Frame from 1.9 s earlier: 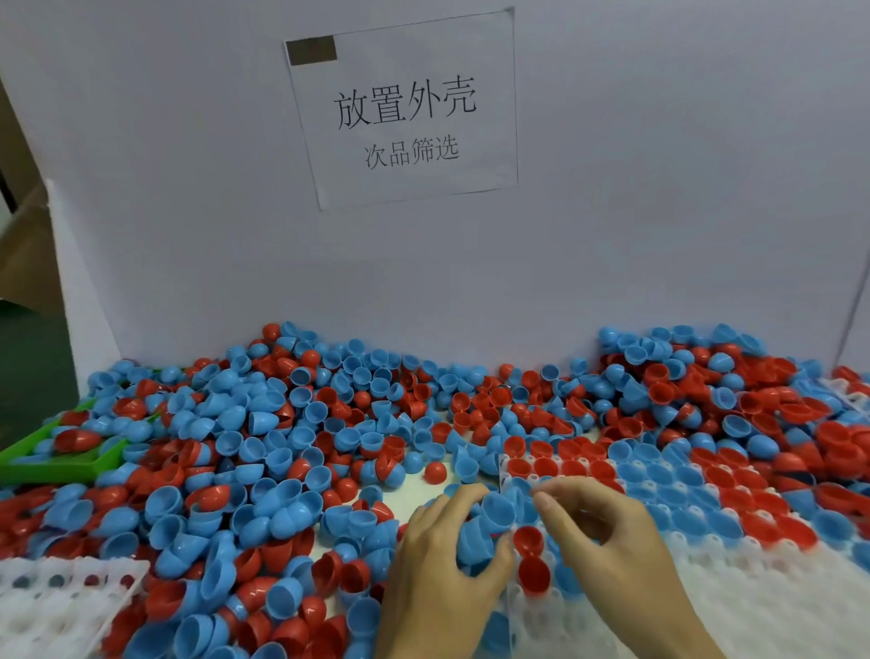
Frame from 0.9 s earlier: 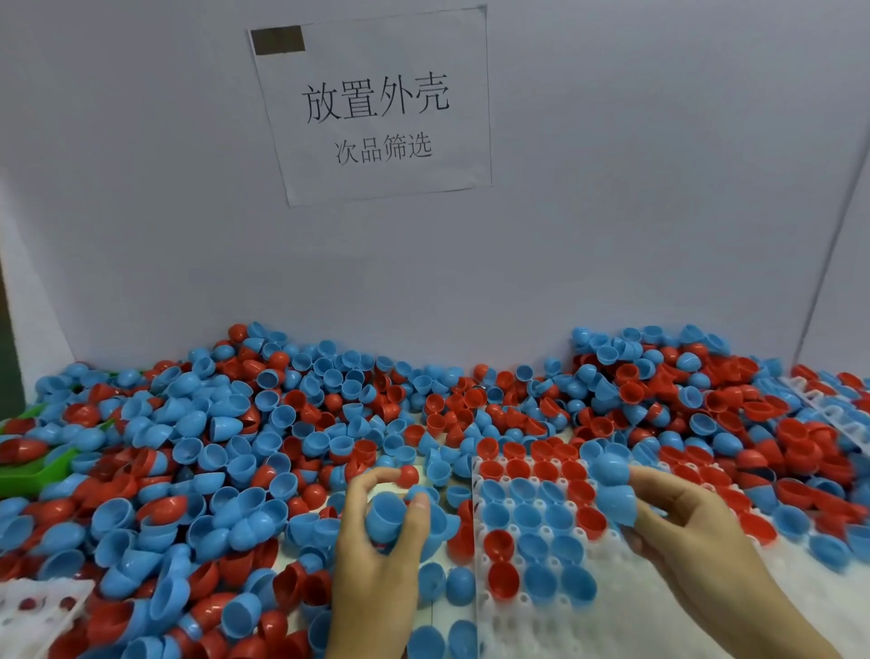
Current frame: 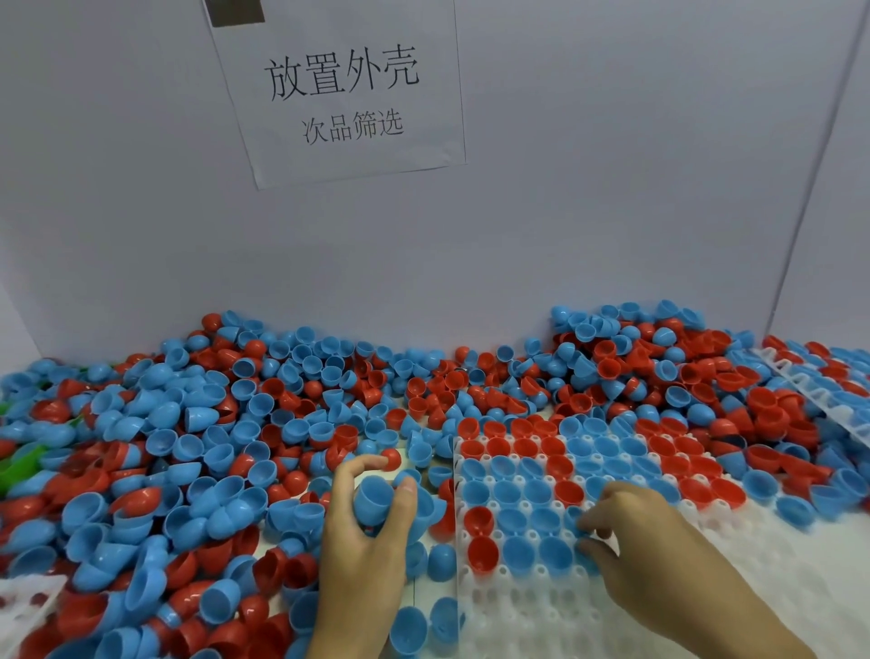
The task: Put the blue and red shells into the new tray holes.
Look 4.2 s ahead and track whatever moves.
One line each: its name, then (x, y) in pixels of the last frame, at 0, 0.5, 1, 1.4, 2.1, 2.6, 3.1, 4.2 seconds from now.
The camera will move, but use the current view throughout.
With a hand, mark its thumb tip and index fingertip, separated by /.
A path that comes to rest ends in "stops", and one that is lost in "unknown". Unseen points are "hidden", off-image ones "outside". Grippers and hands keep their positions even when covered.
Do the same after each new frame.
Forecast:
right hand: (560, 529)/(554, 519) (568, 529)/(556, 527) (568, 526)/(552, 507) (514, 474)/(510, 451) (497, 458)/(496, 458) (559, 438)/(560, 428) (573, 429)/(577, 406) (540, 425)/(547, 390)

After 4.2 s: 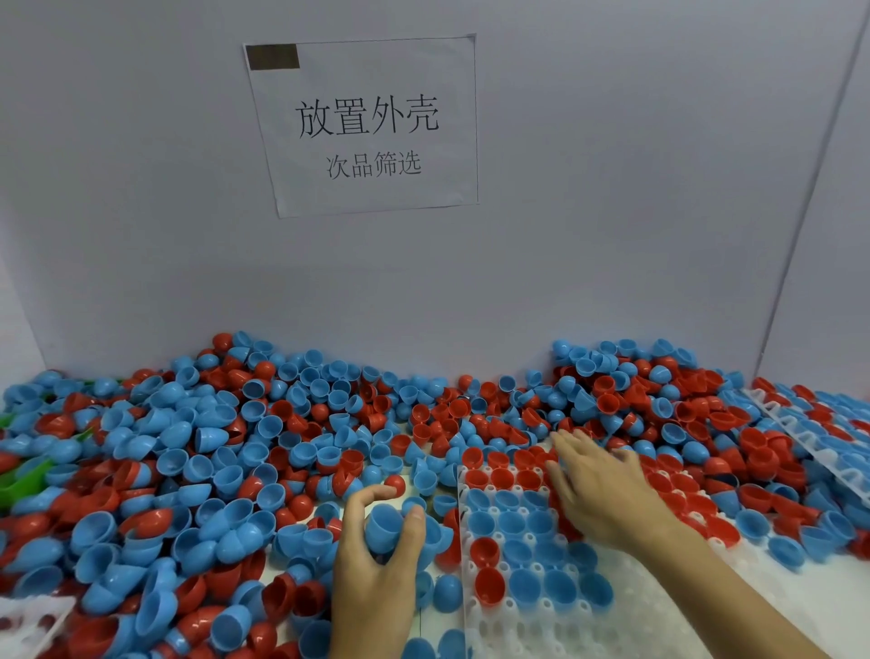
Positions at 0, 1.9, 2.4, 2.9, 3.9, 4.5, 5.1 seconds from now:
handful of mostly blue shells: (401, 533) hidden (497, 557) (515, 574) (462, 564) (467, 573) (490, 578)
pair of blue shells: hidden (536, 523) (525, 524) (551, 547) (623, 574) (622, 574) hidden
right hand: (544, 458)/(550, 423) (524, 539)/(525, 541) (523, 550)/(516, 521) (534, 522)/(521, 564) (613, 567)/(605, 558) (602, 558)/(592, 551) (529, 543)/(530, 540)

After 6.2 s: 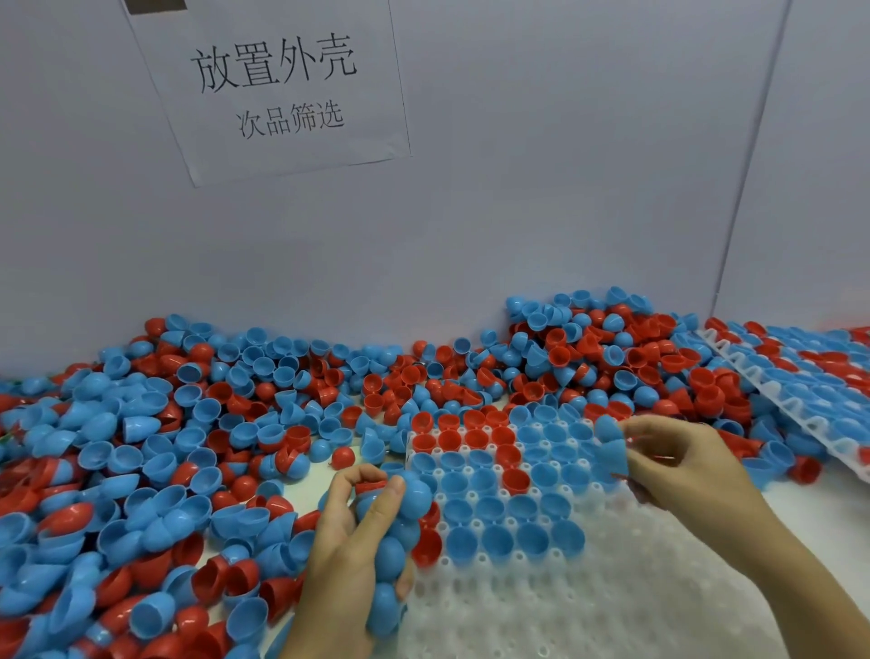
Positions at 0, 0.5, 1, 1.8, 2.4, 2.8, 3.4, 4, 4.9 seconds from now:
handful of mostly blue shells: (393, 541) (398, 543) (410, 538) (394, 543) (403, 558) (410, 563) (420, 569) (391, 555) (405, 555)
pair of blue shells: (612, 446) (592, 517) hidden hidden (596, 519) stops
pair of blue shells: hidden hidden hidden (447, 506) (440, 474) (446, 489) (466, 494) (633, 516) hidden
red shell: hidden (386, 486) (422, 481) (391, 468) (399, 496) (402, 507) (411, 506) (385, 486) (413, 482)
left hand: (401, 489)/(397, 487) (402, 498)/(403, 469) (441, 526)/(432, 470) (392, 483)/(413, 463) (438, 488)/(446, 480) (437, 503)/(446, 491) (445, 508)/(453, 495) (394, 476)/(417, 477) (415, 483)/(430, 488)
right hand: (608, 452)/(597, 447) (590, 521)/(570, 503) (535, 463)/(514, 458) (465, 516)/(465, 496) (446, 526)/(450, 516) (451, 497)/(440, 515) (481, 495)/(466, 483) (637, 513)/(616, 500) (534, 467)/(511, 443)

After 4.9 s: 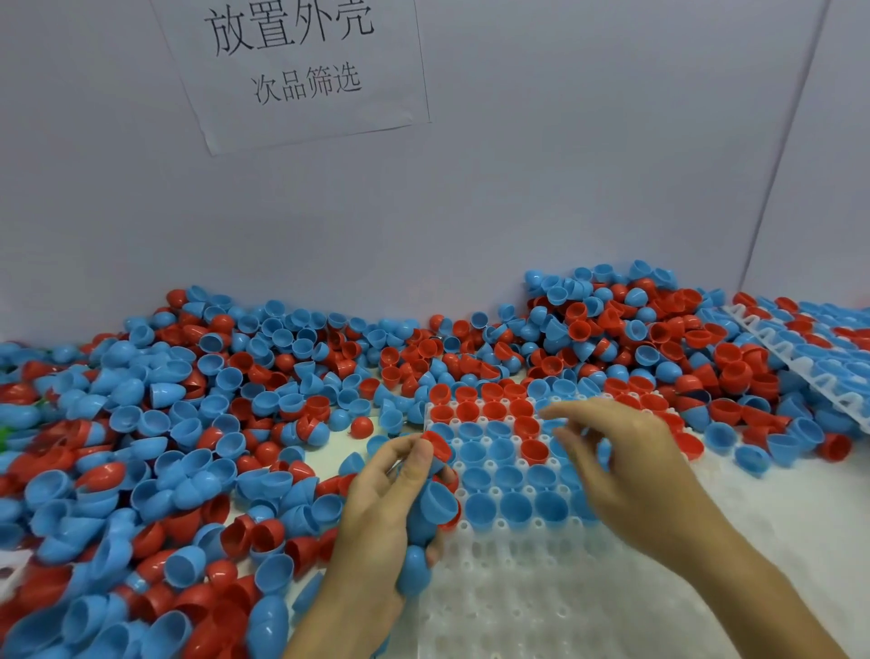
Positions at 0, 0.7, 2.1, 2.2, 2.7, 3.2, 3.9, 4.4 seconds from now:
handful of mostly blue shells: (427, 516) (436, 527) (369, 495) (378, 496) (399, 500) (409, 500) (408, 489) (427, 481)
red shell: (435, 447) (485, 452) hidden hidden hidden hidden hidden hidden
pair of blue shells: hidden hidden hidden hidden (414, 458) (450, 467) (682, 429) (683, 485)
left hand: (437, 448)/(451, 454) (456, 461)/(464, 457) (353, 449)/(375, 446) (366, 443)/(378, 440) (418, 445)/(416, 419) (468, 488)/(462, 451) (405, 448)/(419, 433) (415, 434)/(428, 428)
right hand: (555, 437)/(532, 412) (484, 467)/(476, 422) (376, 406)/(364, 356) (402, 428)/(384, 400) (440, 460)/(429, 452) (456, 461)/(448, 477) (687, 433)/(670, 431) (691, 499)/(654, 478)

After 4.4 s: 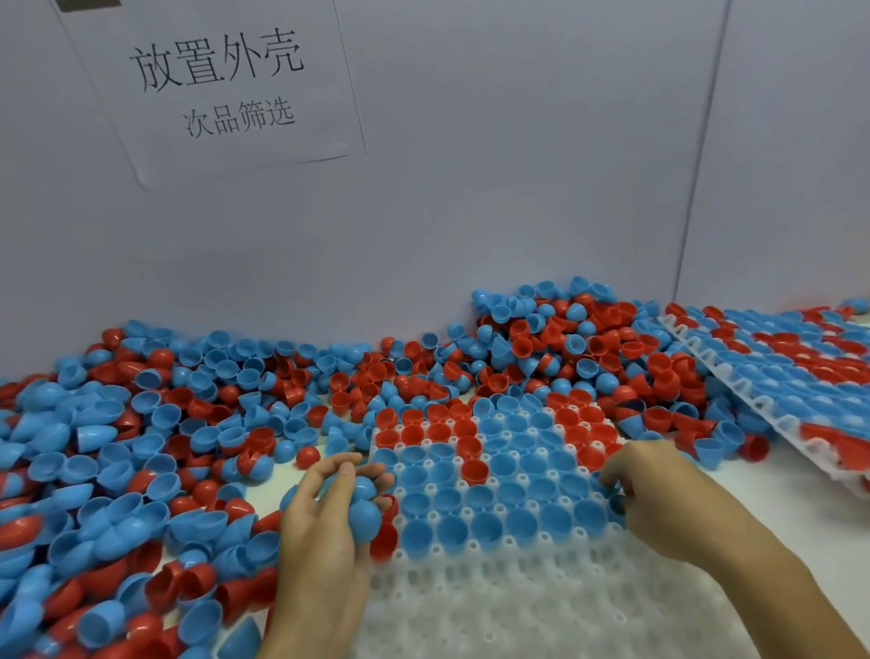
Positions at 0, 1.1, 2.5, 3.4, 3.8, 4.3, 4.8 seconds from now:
pair of blue shells: hidden (428, 519) (452, 483) (647, 491) (648, 493) (638, 480) (638, 480)
left hand: (349, 463)/(361, 457) (431, 521)/(442, 503) (450, 518)/(452, 485) (389, 487)/(392, 467) (343, 483)/(370, 463) (316, 392)/(273, 343) (309, 402)/(293, 355)
right hand: (625, 507)/(591, 489) (438, 520)/(412, 492) (463, 495)/(449, 479) (647, 492)/(622, 477) (656, 489)/(614, 487) (642, 470)/(619, 456) (650, 485)/(615, 451)

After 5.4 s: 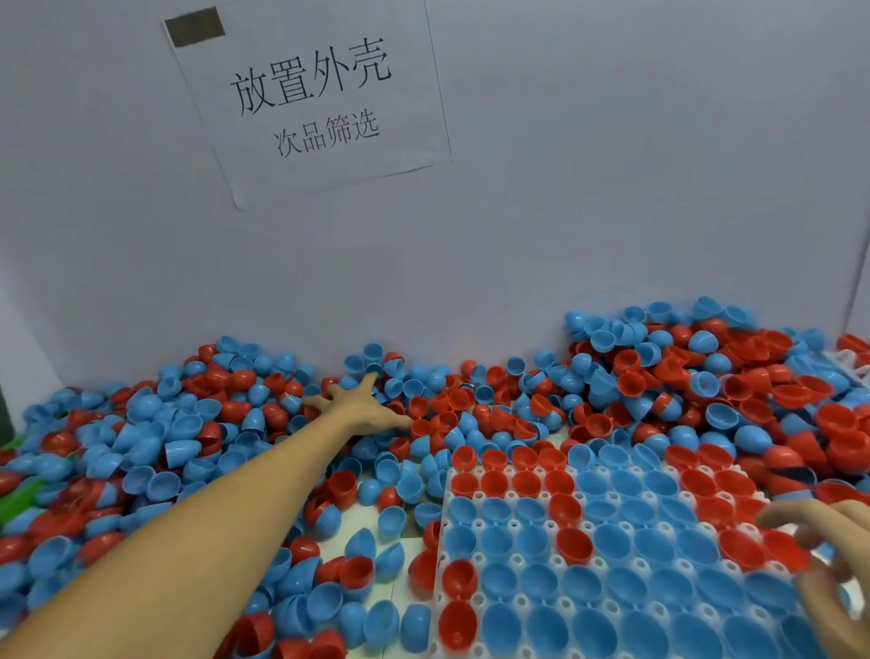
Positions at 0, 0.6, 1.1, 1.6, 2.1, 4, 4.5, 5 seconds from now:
handful of blue and red shells: hidden (361, 398) (345, 378) hidden hidden (345, 583) (332, 564) (328, 562)
pair of blue shells: hidden hidden hidden hidden hidden (490, 548) outside outside
left hand: (412, 422)/(370, 372) (389, 415)/(364, 386) (349, 353)/(343, 361) unknown
right hand: (817, 582)/(754, 522) (798, 597)/(750, 529) (787, 594)/(748, 532) unknown

